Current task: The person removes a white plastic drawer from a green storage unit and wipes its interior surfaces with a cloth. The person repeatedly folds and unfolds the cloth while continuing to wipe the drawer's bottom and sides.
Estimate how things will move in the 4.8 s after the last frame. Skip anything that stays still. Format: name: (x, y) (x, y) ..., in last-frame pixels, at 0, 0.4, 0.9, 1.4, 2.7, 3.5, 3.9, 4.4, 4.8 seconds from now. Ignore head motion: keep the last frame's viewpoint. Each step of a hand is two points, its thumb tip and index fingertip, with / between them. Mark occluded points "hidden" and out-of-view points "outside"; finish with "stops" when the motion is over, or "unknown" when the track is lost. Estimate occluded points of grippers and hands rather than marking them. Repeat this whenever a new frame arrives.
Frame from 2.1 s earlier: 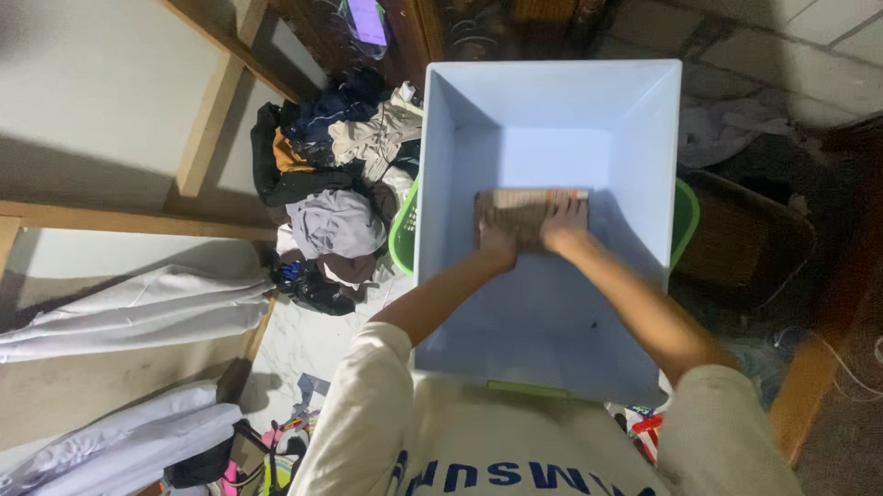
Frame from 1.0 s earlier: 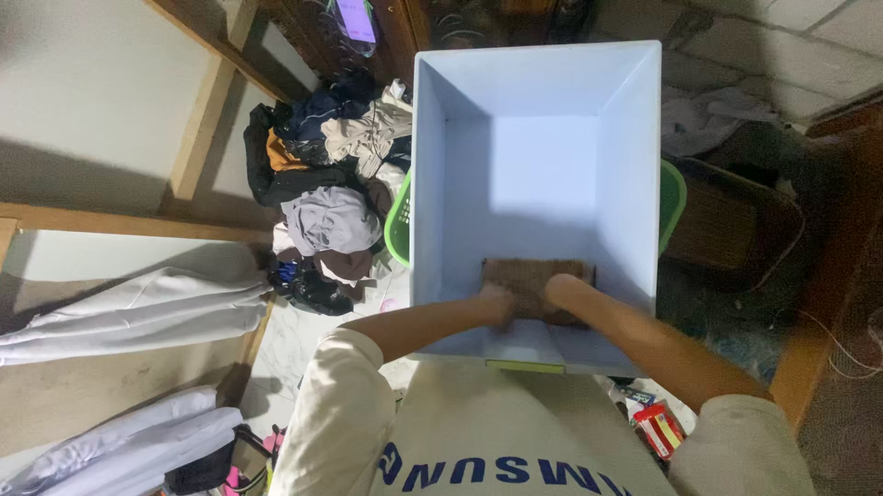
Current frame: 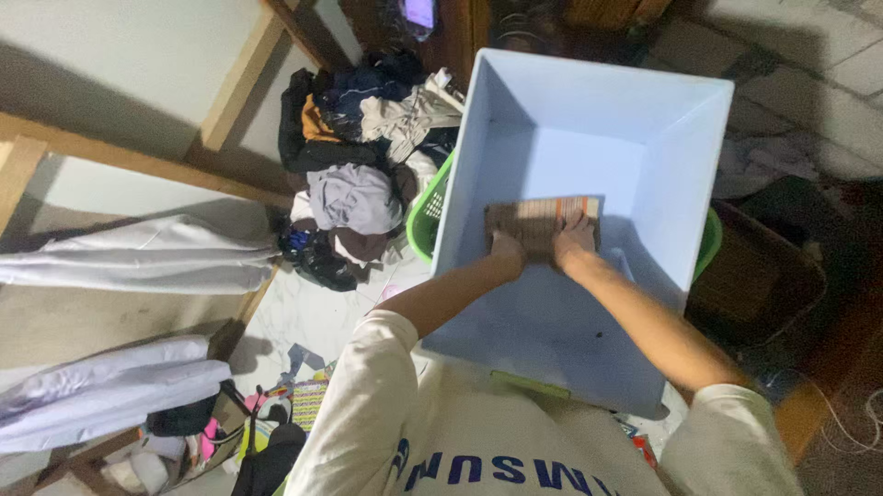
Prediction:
pale blue-white plastic drawer: (574, 230) (574, 230) (574, 230) (574, 230) (574, 230) (574, 230) (574, 230) (574, 230) (550, 183)
folded tan cloth with orange stripes: (542, 229) (521, 285) (544, 182) (533, 212) (530, 183) (532, 212) (540, 153) (537, 226) (534, 201)
left hand: (519, 267)/(522, 239) (501, 317)/(496, 309) (509, 214)/(519, 185) (511, 246)/(507, 223) (502, 217)/(505, 193) (508, 245)/(509, 213) (529, 185)/(517, 156) (518, 249)/(518, 226) (423, 217)/(423, 199)
right hand: (566, 245)/(565, 211) (536, 291)/(537, 288) (565, 199)/(557, 167) (541, 242)/(548, 205) (543, 208)/(547, 174) (534, 238)/(549, 206) (535, 181)/(559, 145) (538, 265)/(553, 222) (524, 230)/(551, 188)

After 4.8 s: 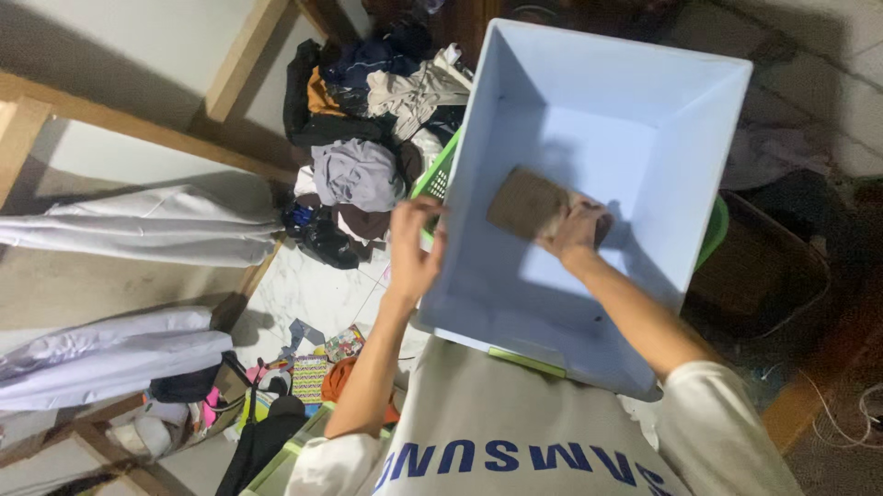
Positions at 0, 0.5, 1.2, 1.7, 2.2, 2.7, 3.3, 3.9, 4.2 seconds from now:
pale blue-white plastic drawer: (579, 207) (572, 204) (551, 212) (548, 216) (539, 236) (511, 258) (482, 238) (469, 220) (465, 218)
folded tan cloth with orange stripes: (546, 211) (519, 217) (533, 170) (506, 241) (524, 199) (500, 242) (497, 181) (475, 187) (468, 191)
left hand: (439, 230)/(440, 212) (446, 239)/(442, 218) (446, 241)/(446, 223) (445, 241)/(446, 231) (445, 251)/(441, 241) (433, 266)/(431, 245) (403, 259)/(401, 246) (390, 253)/(397, 239) (391, 256)/(394, 240)
right hand: (536, 240)/(564, 197) (514, 251)/(521, 251) (530, 186)/(538, 171) (501, 271)/(500, 226) (518, 235)/(524, 182) (485, 262)/(496, 217) (480, 211)/(491, 165) (469, 215)/(458, 172) (451, 217)/(457, 177)

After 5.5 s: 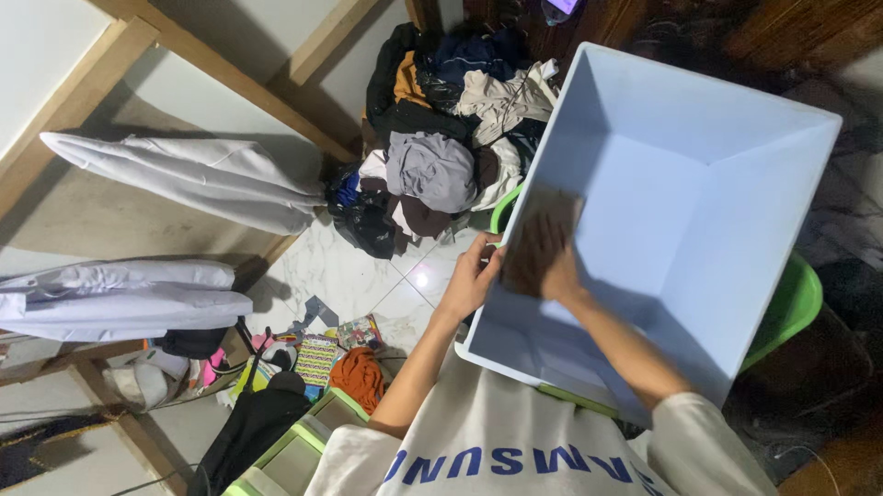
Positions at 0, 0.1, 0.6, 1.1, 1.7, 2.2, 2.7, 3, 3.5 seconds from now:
pale blue-white plastic drawer: (643, 231) (643, 233) (656, 222) (651, 225) (655, 239) (658, 246) (666, 238) (669, 239) (662, 243)
folded tan cloth with orange stripes: (541, 241) (556, 216) (540, 271) (634, 211) (572, 208) (595, 292) (646, 194) (563, 222) (590, 215)
left hand: (501, 252)/(502, 242) (504, 252)/(504, 244) (507, 244)/(506, 236) (512, 241)/(513, 234) (516, 239)/(508, 246) (517, 240)/(510, 248) (525, 241)/(513, 250) (528, 244)/(515, 252) (532, 256)/(518, 235)
right hand: (521, 263)/(527, 227) (537, 234)/(546, 199) (538, 298)/(535, 259) (600, 227)/(634, 191) (560, 249)/(569, 203) (558, 320)/(590, 277) (602, 218)/(644, 181) (563, 235)/(557, 202) (586, 202)/(592, 194)

